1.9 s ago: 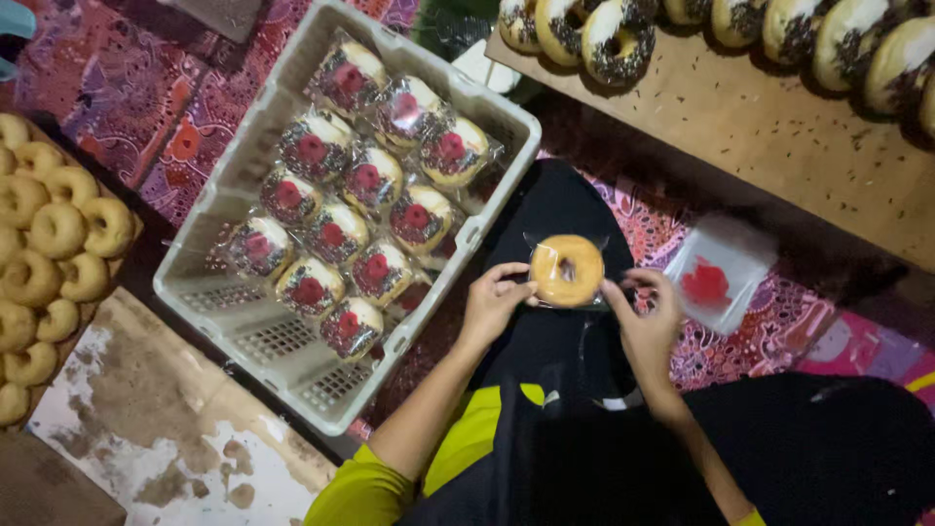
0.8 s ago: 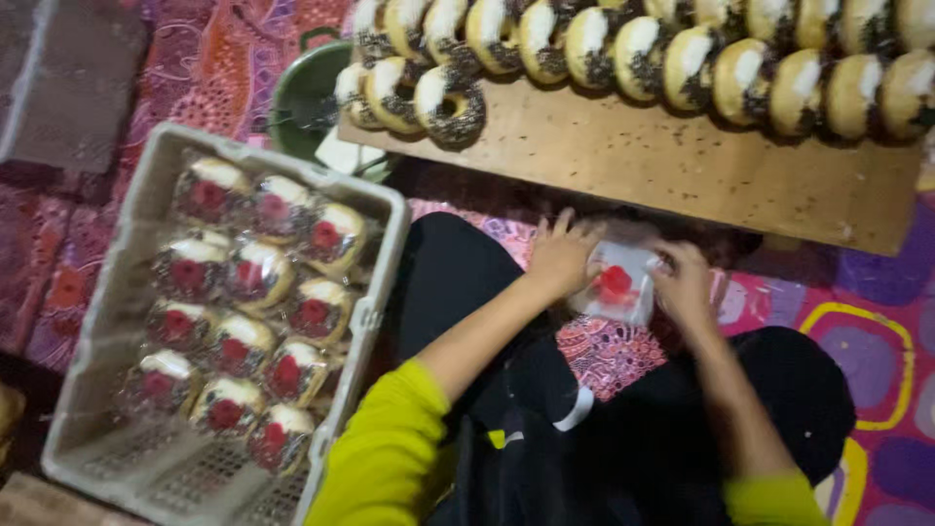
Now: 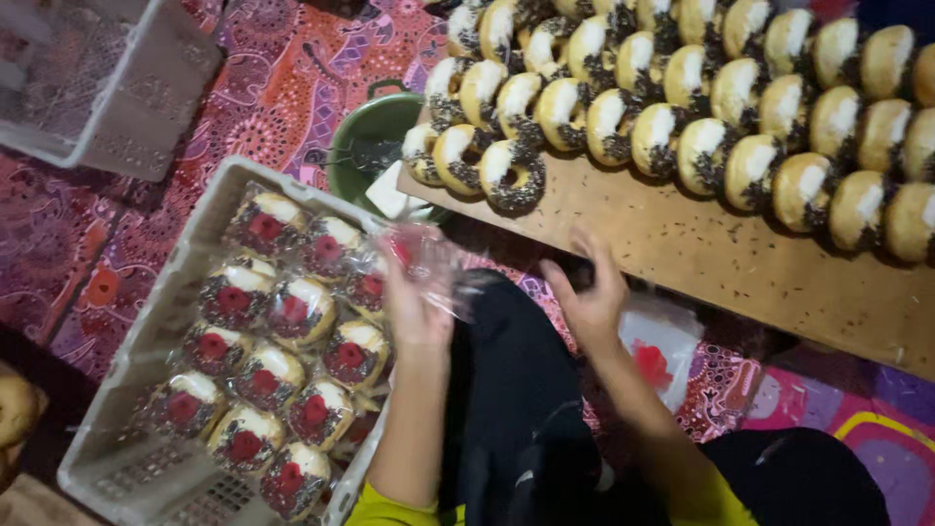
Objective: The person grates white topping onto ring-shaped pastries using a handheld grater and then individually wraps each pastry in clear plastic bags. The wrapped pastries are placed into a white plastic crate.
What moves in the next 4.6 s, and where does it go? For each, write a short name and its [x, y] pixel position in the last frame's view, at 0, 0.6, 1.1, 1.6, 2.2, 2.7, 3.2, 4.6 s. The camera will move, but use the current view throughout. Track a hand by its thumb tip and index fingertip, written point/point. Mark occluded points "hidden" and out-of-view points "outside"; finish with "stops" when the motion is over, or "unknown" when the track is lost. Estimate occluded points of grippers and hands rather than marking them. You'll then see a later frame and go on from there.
ring pastry with sprinkles and white topping: [511, 174] [619, 218] [617, 310] [636, 325] [666, 474] [599, 498] [501, 402] [360, 342]
clear plastic bag with red logo: [421, 263] [458, 264] [562, 290] [667, 377] outside outside [473, 440] [301, 360]
white plastic crate: [256, 358] [256, 358] [256, 358] [256, 358] [256, 358] [256, 358] [256, 358] [287, 361]
left hand: [403, 243]/[432, 229] [434, 262]/[458, 245] [524, 257]/[559, 244] [615, 303]/[644, 302] [646, 412]/[665, 413] [610, 502]/[636, 496] [488, 405]/[483, 403] outside/[246, 524]
right hand: [526, 285]/[563, 241] [581, 251]/[701, 213] [620, 339]/[746, 262] [666, 355]/[826, 307] [682, 426]/[680, 402] [609, 499]/[599, 462] [552, 401]/[551, 397] [393, 221]/[410, 211]

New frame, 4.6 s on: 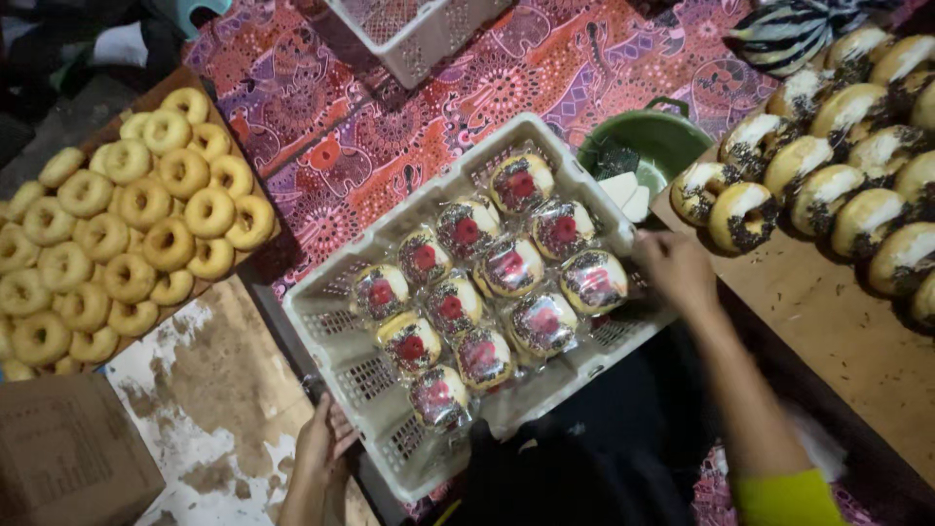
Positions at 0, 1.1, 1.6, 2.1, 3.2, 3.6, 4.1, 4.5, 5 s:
ring pastry wrapped in clear plastic: [508, 266] [516, 259] [892, 479] outside outside outside hidden hidden hidden
ring pastry with sprinkles and white topping: [544, 324] [550, 327] outside outside outside outside hidden hidden hidden
clear plastic bag with red logo: [544, 324] [550, 327] outside outside outside outside hidden hidden hidden
clear plastic bag with red logo: hidden hidden hidden hidden hidden hidden hidden [916, 521] [894, 518]
white plastic crate: [475, 304] [466, 325] [772, 488] outside outside outside outside hidden hidden
left hand: [328, 402]/[349, 404] [291, 401]/[299, 392] [422, 387]/[416, 346] outside outside outside [861, 476]/[849, 458] [878, 450]/[858, 432] [861, 499]/[897, 449]
right hand: [636, 241]/[653, 239] [661, 252]/[694, 261] outside outside outside outside outside outside outside

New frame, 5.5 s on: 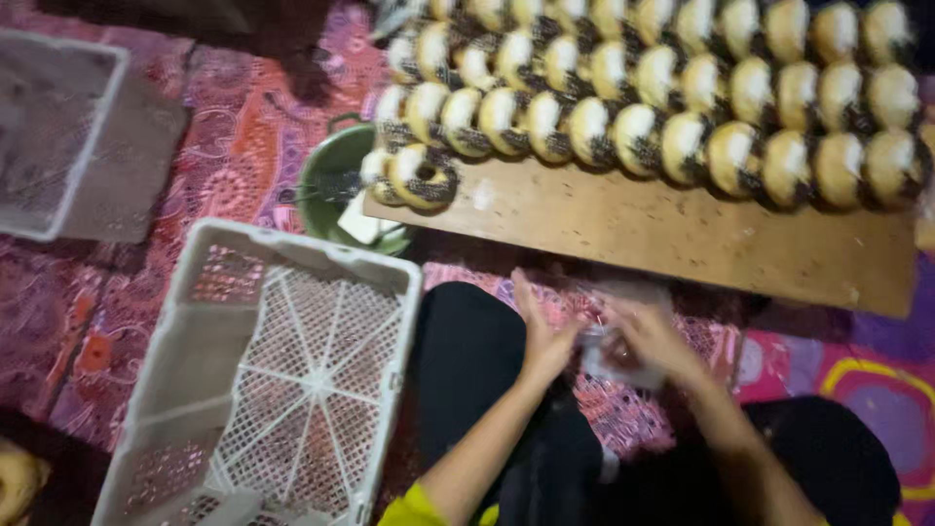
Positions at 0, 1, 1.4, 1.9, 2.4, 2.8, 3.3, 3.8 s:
ring pastry with sprinkles and white topping: [422, 177] [501, 200] [520, 307] [587, 296] [684, 425] [578, 387] [477, 351] [508, 370]
clear plastic bag with red logo: [611, 336] [399, 312] [466, 282] [582, 294] [683, 419] [577, 385] [477, 352] [507, 371]
left hand: [577, 314]/[537, 275] [366, 301]/[387, 284] [430, 274]/[452, 258] [592, 297]/[597, 286] [668, 398]/[683, 393] [656, 523]/[672, 521] [454, 382]/[454, 376] [482, 391]/[483, 377]
right hand: [593, 319]/[589, 314] [488, 232]/[552, 163] [528, 342]/[606, 242] [648, 351]/[733, 294] [713, 410]/[710, 386] [665, 460]/[650, 430] [532, 356]/[530, 350] [563, 371]/[566, 350]

